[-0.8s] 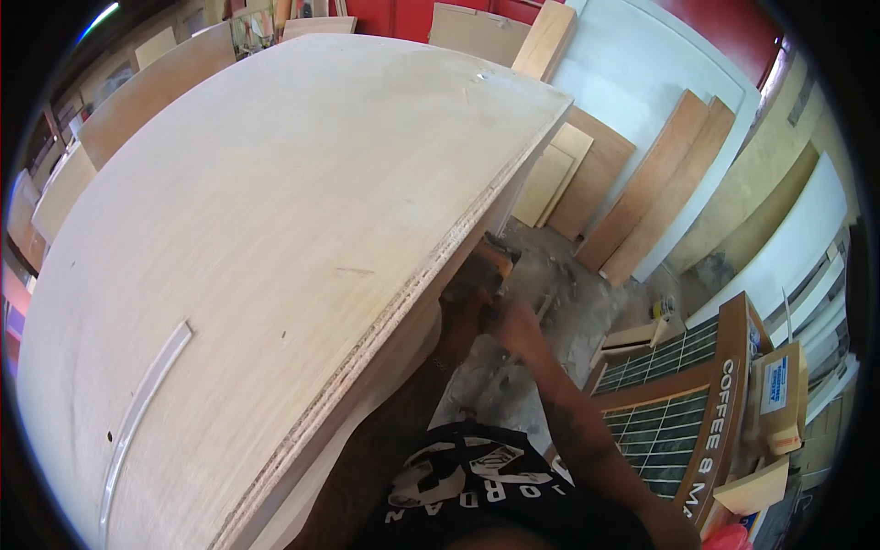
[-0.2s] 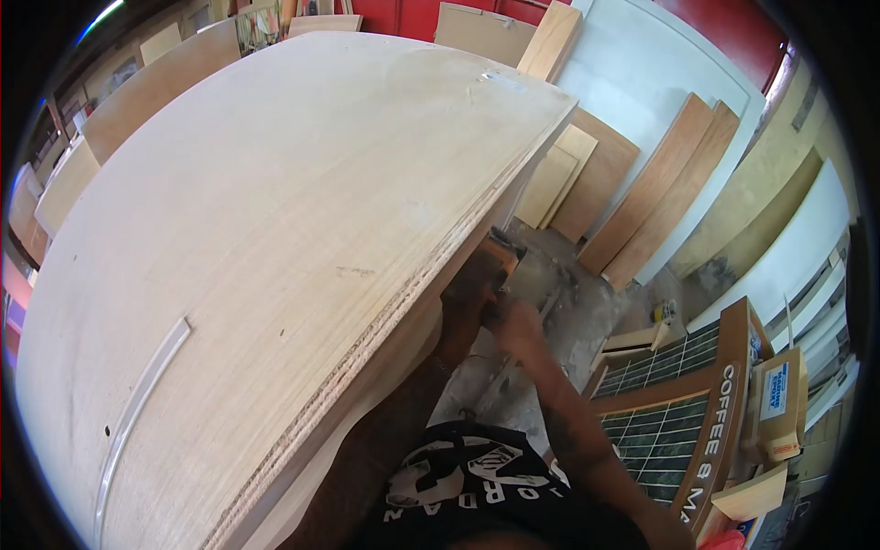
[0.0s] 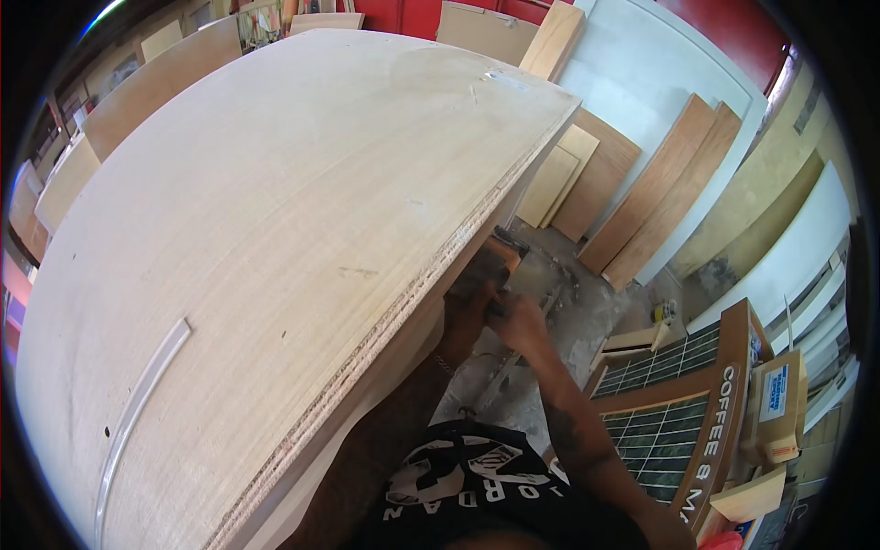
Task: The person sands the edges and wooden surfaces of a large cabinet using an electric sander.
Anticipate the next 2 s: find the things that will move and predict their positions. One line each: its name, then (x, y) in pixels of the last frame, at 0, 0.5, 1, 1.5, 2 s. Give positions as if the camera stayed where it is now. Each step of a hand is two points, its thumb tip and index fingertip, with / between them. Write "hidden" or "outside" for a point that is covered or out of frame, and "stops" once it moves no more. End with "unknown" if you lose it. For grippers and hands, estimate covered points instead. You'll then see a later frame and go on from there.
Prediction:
orange and black electric sander: (488, 268) (501, 257) (503, 255) (507, 253) (488, 260)
left hand: (486, 282)/(493, 289) (494, 274)/(499, 278) (500, 276)/(498, 268) (505, 269)/(503, 263) (493, 289)/(492, 284)
right hand: (487, 315)/(494, 302) (493, 308)/(502, 295) (495, 308)/(502, 295) (501, 305)/(505, 291) (491, 316)/(498, 302)

